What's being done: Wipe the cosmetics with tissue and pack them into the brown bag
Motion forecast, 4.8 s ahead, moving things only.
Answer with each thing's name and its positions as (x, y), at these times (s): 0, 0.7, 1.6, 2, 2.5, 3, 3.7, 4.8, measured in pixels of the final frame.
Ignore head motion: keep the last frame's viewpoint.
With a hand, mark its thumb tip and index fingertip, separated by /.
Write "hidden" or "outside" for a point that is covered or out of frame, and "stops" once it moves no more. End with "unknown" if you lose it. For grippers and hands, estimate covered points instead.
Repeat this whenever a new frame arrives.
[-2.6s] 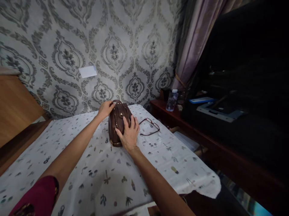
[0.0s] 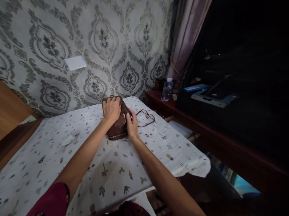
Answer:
left hand: (120, 103)/(120, 103) (119, 104)/(121, 103) (120, 105)/(120, 104) (120, 106)/(121, 105) (121, 106)/(121, 104) (120, 105)/(121, 104) (112, 99)/(108, 101) unknown
right hand: (127, 114)/(127, 109) (127, 113)/(124, 111) (126, 117)/(125, 114) (127, 118)/(123, 107) (118, 122)/(128, 109) (115, 120)/(125, 109) (109, 124)/(125, 110) (109, 124)/(125, 110)

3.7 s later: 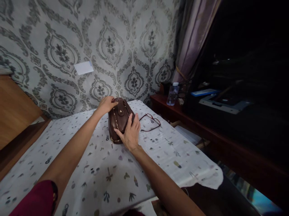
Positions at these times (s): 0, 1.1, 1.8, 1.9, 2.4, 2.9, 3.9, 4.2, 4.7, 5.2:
right hand: (114, 128)/(130, 114) (115, 128)/(130, 114) (117, 126)/(129, 114) (117, 126)/(129, 114) (124, 125)/(136, 114) (122, 126)/(137, 115) (126, 125)/(137, 117) (126, 125)/(137, 117) stops

